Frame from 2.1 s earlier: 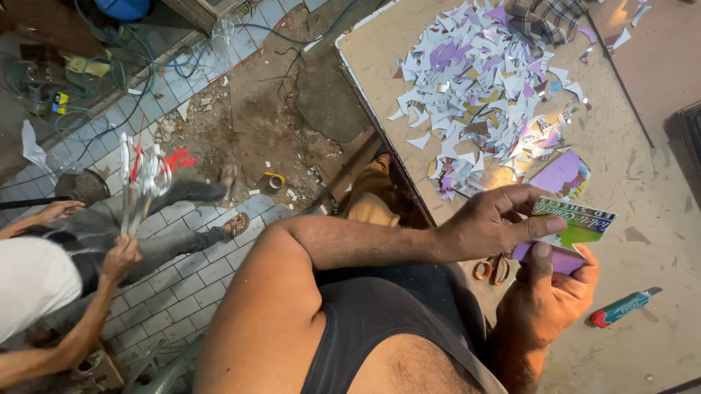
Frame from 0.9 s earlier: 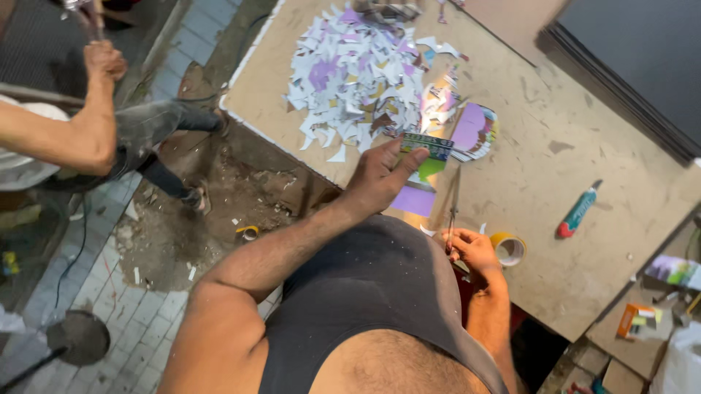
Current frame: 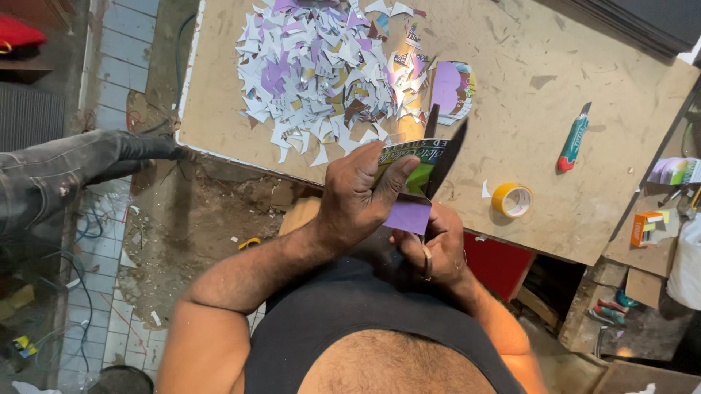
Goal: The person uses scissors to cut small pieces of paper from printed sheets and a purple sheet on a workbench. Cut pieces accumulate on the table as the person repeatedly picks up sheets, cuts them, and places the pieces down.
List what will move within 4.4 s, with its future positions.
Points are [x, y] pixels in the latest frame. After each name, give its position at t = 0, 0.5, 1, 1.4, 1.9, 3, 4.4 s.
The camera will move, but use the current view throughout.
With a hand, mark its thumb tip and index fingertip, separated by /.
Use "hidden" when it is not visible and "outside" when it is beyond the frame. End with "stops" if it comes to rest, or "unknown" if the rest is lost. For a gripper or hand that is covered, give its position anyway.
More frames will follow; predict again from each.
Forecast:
large metal scissors: [429, 192] [417, 200] [405, 179] [410, 156] [393, 169] [367, 188] [402, 190]
green and purple printed card: [412, 184] [384, 204] [370, 182] [369, 177] [342, 147] [355, 150] [390, 154]
left hand: [413, 165]/[410, 164] [396, 179]/[403, 175] [380, 160]/[380, 173] [368, 165]/[380, 165] [349, 150]/[362, 147] [361, 156]/[359, 167] [385, 159]/[383, 148]
right hand: [399, 232]/[395, 215] [406, 235]/[403, 221] [400, 214]/[405, 212] [393, 199]/[391, 184] [395, 210]/[392, 192] [386, 224]/[390, 210] [434, 179]/[439, 165]

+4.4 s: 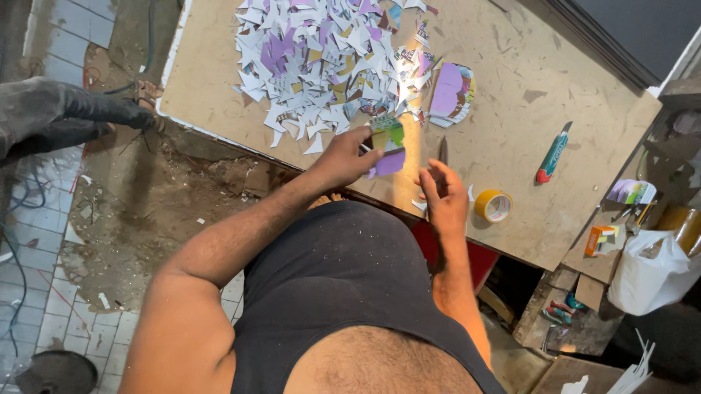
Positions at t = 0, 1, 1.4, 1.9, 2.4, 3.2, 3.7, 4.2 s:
green and purple printed card: [387, 148] [449, 95] stops
stack of glossy printed cards: [368, 109] [378, 150] [378, 146] [381, 157] [379, 158] [380, 168] [381, 176] [384, 180]
left hand: [380, 152]/[379, 141] [360, 157]/[366, 135] [350, 152]/[363, 119] [369, 155]/[375, 139] [360, 158]/[373, 144] [363, 163]/[379, 140] [361, 169]/[377, 147] [365, 171]/[384, 149]
right hand: [424, 178]/[430, 165] [394, 151]/[399, 144] [388, 150]/[391, 136] [386, 162]/[391, 149] [376, 170]/[386, 146] [405, 188]/[395, 170] [409, 185]/[412, 163] [408, 197]/[407, 169]

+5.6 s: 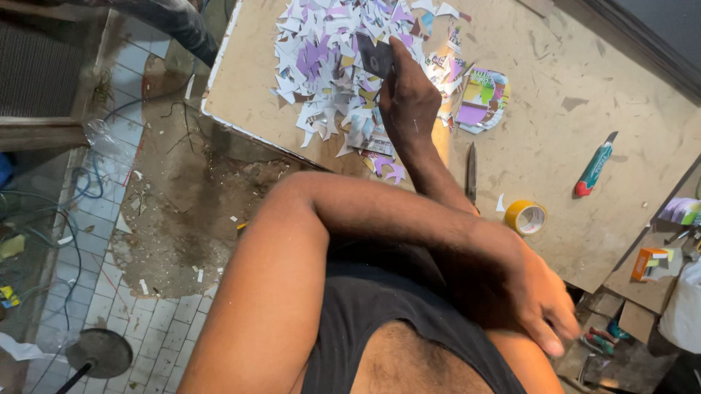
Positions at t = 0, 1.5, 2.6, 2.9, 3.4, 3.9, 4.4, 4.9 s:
large metal scissors: [472, 184] [472, 184] [481, 200] [482, 202] [477, 207] [493, 204] [477, 192] [463, 196]
brown and purple printed card: [375, 55] [395, 169] [433, 127] [406, 131] [400, 140] [425, 167] [442, 185] [426, 190]
left hand: [587, 393]/[573, 374] [380, 163]/[397, 149] [433, 118]/[444, 109] [404, 118]/[413, 112] [400, 125]/[411, 125] [426, 152]/[434, 145] [442, 172]/[447, 152] [436, 170]/[449, 165]
right hand: [395, 70]/[395, 38] [402, 176]/[408, 151] [458, 177]/[478, 158] [458, 222]/[471, 213] [461, 229]/[470, 228] [440, 233]/[443, 229] [410, 232]/[407, 217] [422, 238]/[420, 224]

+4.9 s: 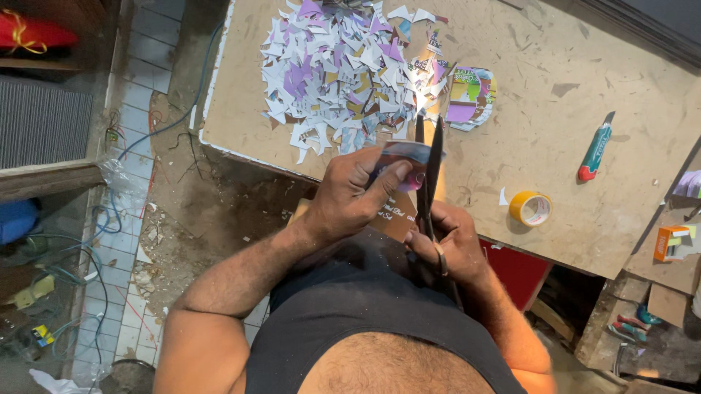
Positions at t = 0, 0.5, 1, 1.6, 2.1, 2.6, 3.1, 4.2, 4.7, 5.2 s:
large metal scissors: [426, 197] [425, 197] [438, 171] [449, 163] [416, 183] [420, 184] [420, 189] [442, 164] [440, 172] [440, 172]
brown and purple printed card: [399, 190] [392, 208] [386, 177] [393, 178] [379, 143] [377, 141] [374, 154] [380, 139] [498, 95] [462, 95]
left hand: [405, 170]/[420, 161] [401, 192]/[416, 195] [392, 161]/[404, 162] [407, 190]/[415, 184] [404, 152]/[407, 132] [400, 150]/[399, 115] [396, 170]/[407, 166] [383, 143]/[380, 156] [372, 145]/[367, 129] [354, 159]/[347, 130]
right hand: [411, 236]/[410, 221] [425, 241]/[431, 229] [422, 209]/[420, 207] [420, 202]/[422, 192] [389, 232]/[398, 186] [402, 214]/[407, 216] [407, 227]/[422, 228] [447, 192]/[458, 178] [497, 115]/[503, 105] [435, 111]/[478, 88]

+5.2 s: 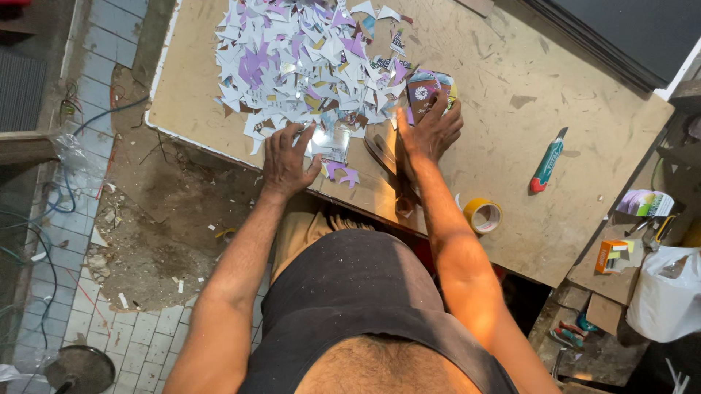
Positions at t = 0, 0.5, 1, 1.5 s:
brown and purple printed card: [425, 98] [453, 97] [469, 95] [469, 95]
stack of glossy printed cards: [330, 140] [330, 140] [315, 146] [313, 152]
stack of rounded purple cut cards: [440, 88] [453, 83] [471, 90] [471, 90]
left hand: [317, 156]/[311, 125] [315, 150]/[295, 117] [317, 152]/[303, 121] [317, 147]/[298, 112]
right hand: [401, 113]/[443, 94] [420, 115]/[446, 100] [333, 157]/[347, 136] [346, 146]/[342, 135]

